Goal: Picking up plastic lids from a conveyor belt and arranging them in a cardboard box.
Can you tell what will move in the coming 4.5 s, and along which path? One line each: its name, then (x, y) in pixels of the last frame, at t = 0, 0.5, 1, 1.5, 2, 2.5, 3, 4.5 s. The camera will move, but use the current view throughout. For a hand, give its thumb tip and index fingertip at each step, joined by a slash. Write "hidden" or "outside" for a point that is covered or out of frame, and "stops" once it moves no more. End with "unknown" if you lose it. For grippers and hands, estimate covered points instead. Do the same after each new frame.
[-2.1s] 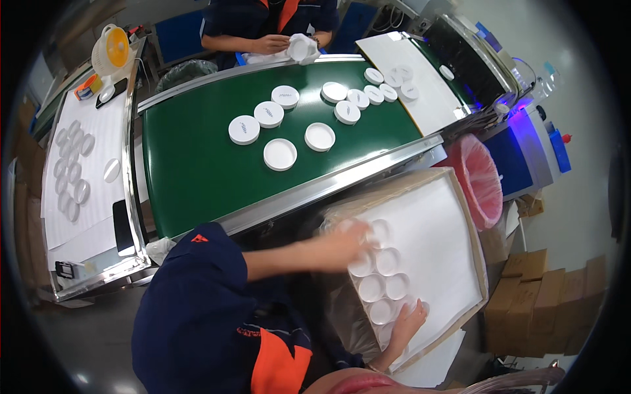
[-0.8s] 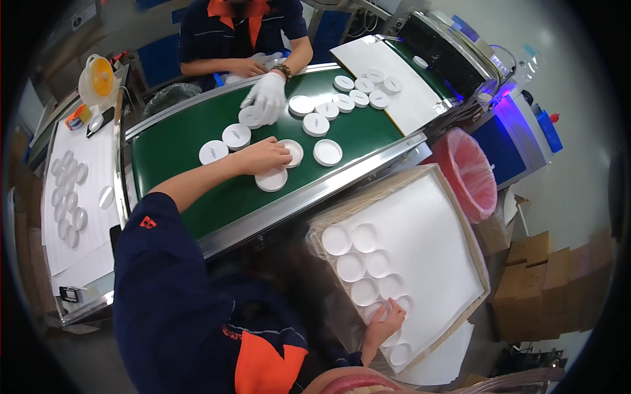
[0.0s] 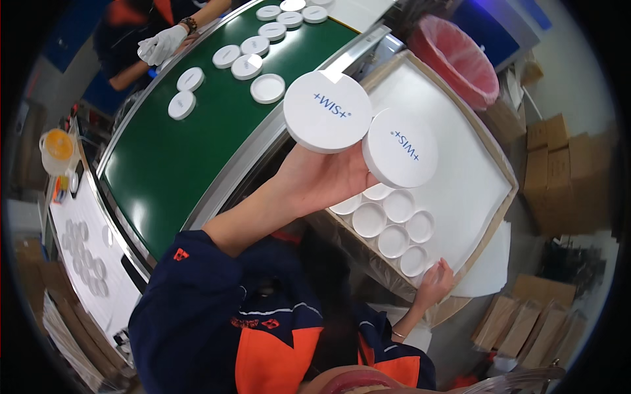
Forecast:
pair of white plastic lids: (362, 129) (473, 201) (453, 246) (466, 240) stops
left hand: (344, 105)/(391, 115) (471, 196)/(469, 189) (430, 266)/(442, 256) (308, 183)/(317, 172) (254, 160)/(257, 147) (255, 161)/(258, 150) (241, 155)/(245, 148) (238, 137)/(240, 130)
right hand: (437, 267)/(443, 261) (436, 269)/(444, 261) (450, 264)/(455, 259) (451, 253)/(458, 250) (458, 249)/(465, 252) (448, 172)/(460, 160) (457, 169)/(465, 159) (482, 260)/(480, 261)

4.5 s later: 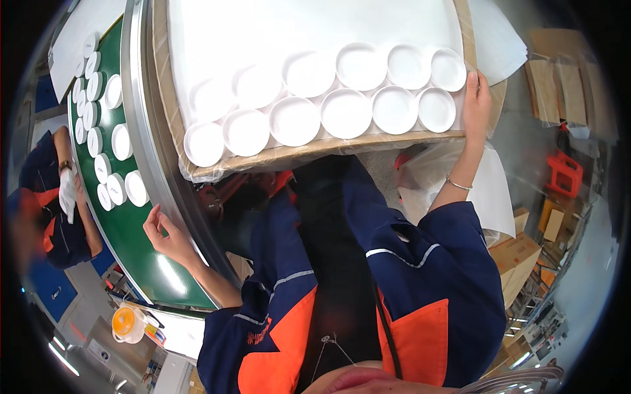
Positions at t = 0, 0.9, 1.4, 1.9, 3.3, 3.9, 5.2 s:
three white plastic lids: (124, 143) (124, 143) (124, 143) (124, 143) (124, 143) (140, 189) (148, 198)
left hand: (159, 214)/(156, 207) (161, 212)/(161, 204) (168, 212)/(165, 206) (170, 211)/(167, 205) (160, 212)/(158, 205) (145, 218)/(134, 205) (146, 204)/(142, 200)
right hand: (473, 72)/(474, 69) (476, 71)/(479, 70) (480, 72)/(482, 68) (484, 63)/(485, 62) (475, 69)/(479, 67) (475, 70)/(479, 65) outside

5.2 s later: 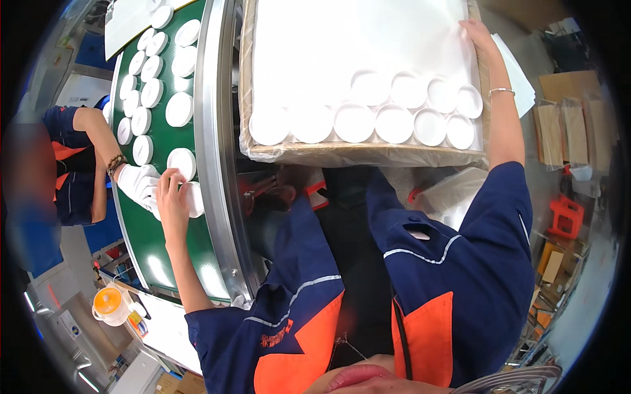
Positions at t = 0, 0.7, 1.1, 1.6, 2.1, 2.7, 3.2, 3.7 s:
three white plastic lids: (185, 180) (184, 179) (183, 180) (181, 186) (177, 168) (171, 168) (178, 169) (169, 172)
left hand: (182, 185)/(180, 179) (184, 206)/(188, 192) (182, 213)/(185, 198) (180, 210)/(179, 202) (170, 168)/(163, 141) (169, 174)/(167, 163) (171, 181)/(170, 174) (166, 196)/(166, 186)
right hand: (458, 21)/(463, 22) (476, 42)/(485, 39) (479, 39)/(485, 41) (476, 38)/(476, 32) (479, 31)/(478, 33) (473, 31)/(474, 31) (473, 35)/(475, 32) (480, 32)/(482, 33)

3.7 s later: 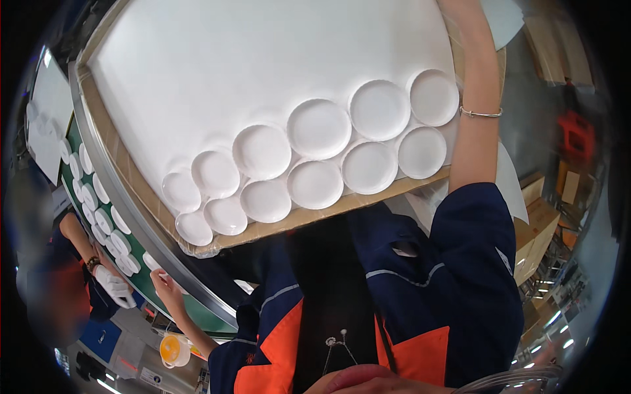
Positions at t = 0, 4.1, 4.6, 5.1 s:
three white plastic lids: (158, 268) (140, 307) stops
left hand: (167, 279)/(163, 273) (149, 321)/(137, 304) (145, 324)/(130, 301) (145, 324)/(130, 298)

